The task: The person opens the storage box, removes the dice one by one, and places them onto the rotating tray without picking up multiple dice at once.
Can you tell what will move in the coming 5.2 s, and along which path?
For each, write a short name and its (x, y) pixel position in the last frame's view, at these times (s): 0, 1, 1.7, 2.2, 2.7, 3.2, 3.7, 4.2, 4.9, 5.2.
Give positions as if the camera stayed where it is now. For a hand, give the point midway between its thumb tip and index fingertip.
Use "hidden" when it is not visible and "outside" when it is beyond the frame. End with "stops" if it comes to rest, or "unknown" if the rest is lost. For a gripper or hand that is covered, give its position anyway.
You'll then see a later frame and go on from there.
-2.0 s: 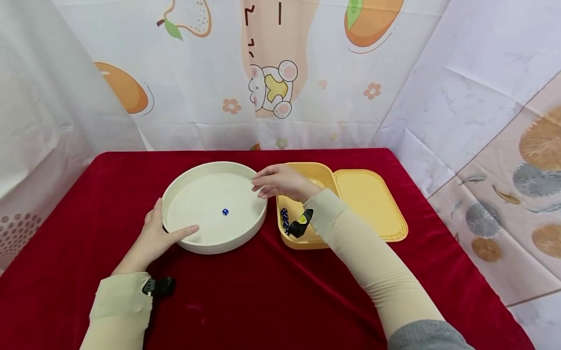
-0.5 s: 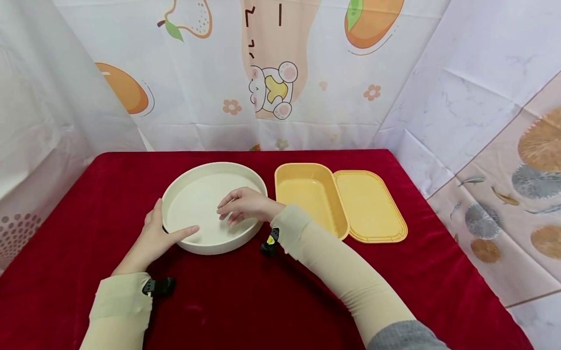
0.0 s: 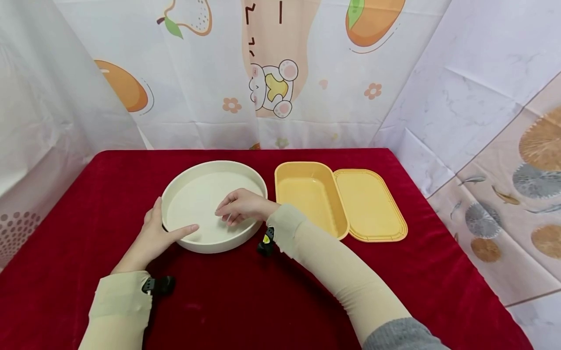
right hand: (212, 216) (213, 223) (213, 220) (211, 214) (228, 202) (250, 196) (267, 191) (278, 191) (280, 201) (279, 203)

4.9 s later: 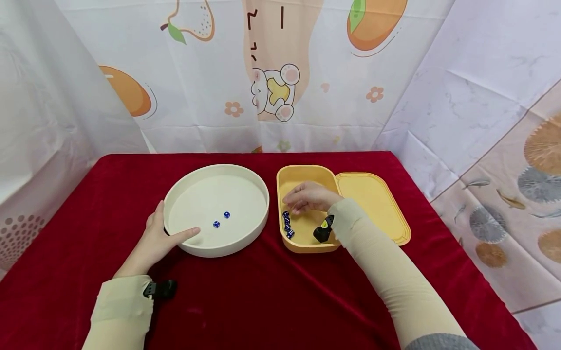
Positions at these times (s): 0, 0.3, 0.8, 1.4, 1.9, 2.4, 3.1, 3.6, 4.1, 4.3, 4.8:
blue die: (286, 215) (286, 215) (286, 215) (284, 214) (285, 215) (284, 215) (284, 212) (282, 200) (276, 187) (272, 189) (257, 189)
right hand: (282, 204) (281, 207) (280, 212) (282, 217) (283, 219) (282, 219) (281, 214) (280, 203) (273, 192) (268, 193) (253, 192)

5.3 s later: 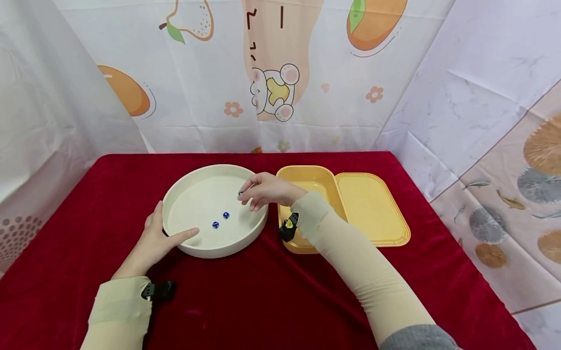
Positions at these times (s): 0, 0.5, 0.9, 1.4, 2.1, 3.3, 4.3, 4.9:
blue die: (240, 193) (234, 196) (233, 193) (231, 196) (231, 211) stops
right hand: (236, 198) (229, 199) (228, 197) (226, 200) (225, 202) (233, 189) (269, 190) (279, 198)

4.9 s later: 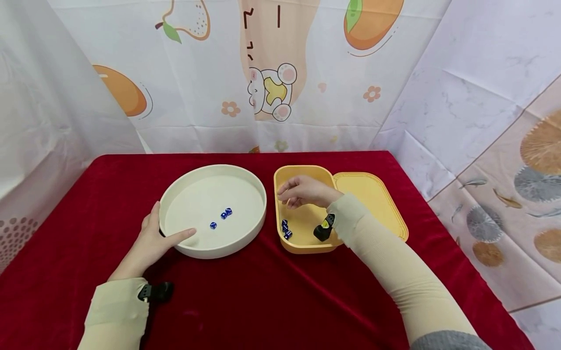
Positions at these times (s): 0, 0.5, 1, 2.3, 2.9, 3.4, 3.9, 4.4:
blue die: (285, 223) (285, 223) (285, 223) (283, 222) (283, 222) (283, 223) (282, 219) (282, 207)
right hand: (276, 198) (279, 208) (280, 217) (281, 226) (282, 227) (282, 228) (280, 224) (280, 210)

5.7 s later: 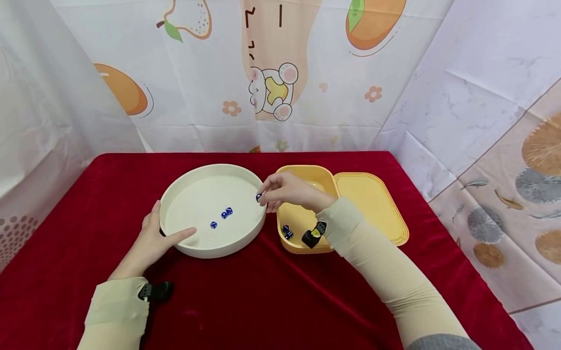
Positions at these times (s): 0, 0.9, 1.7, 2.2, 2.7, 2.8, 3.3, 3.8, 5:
blue die: (259, 197) (232, 208) (216, 225) (215, 230) (215, 232) (215, 233) stops
right hand: (255, 199) (227, 212) (211, 229) (211, 235) (210, 240) (210, 240) (210, 240) (211, 240) (226, 216)

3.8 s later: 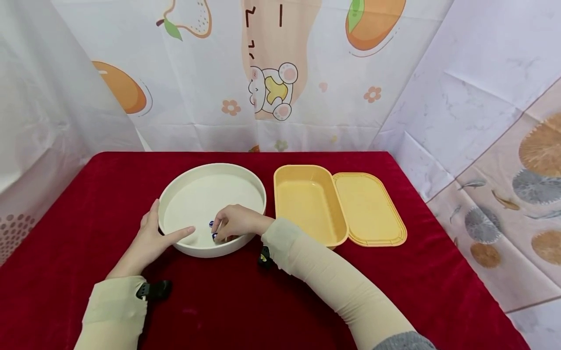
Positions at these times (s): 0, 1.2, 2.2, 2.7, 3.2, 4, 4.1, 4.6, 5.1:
right hand: (210, 240) (225, 216) (276, 199) (286, 201) (288, 207) (286, 214) (285, 216) (280, 216) (279, 224)

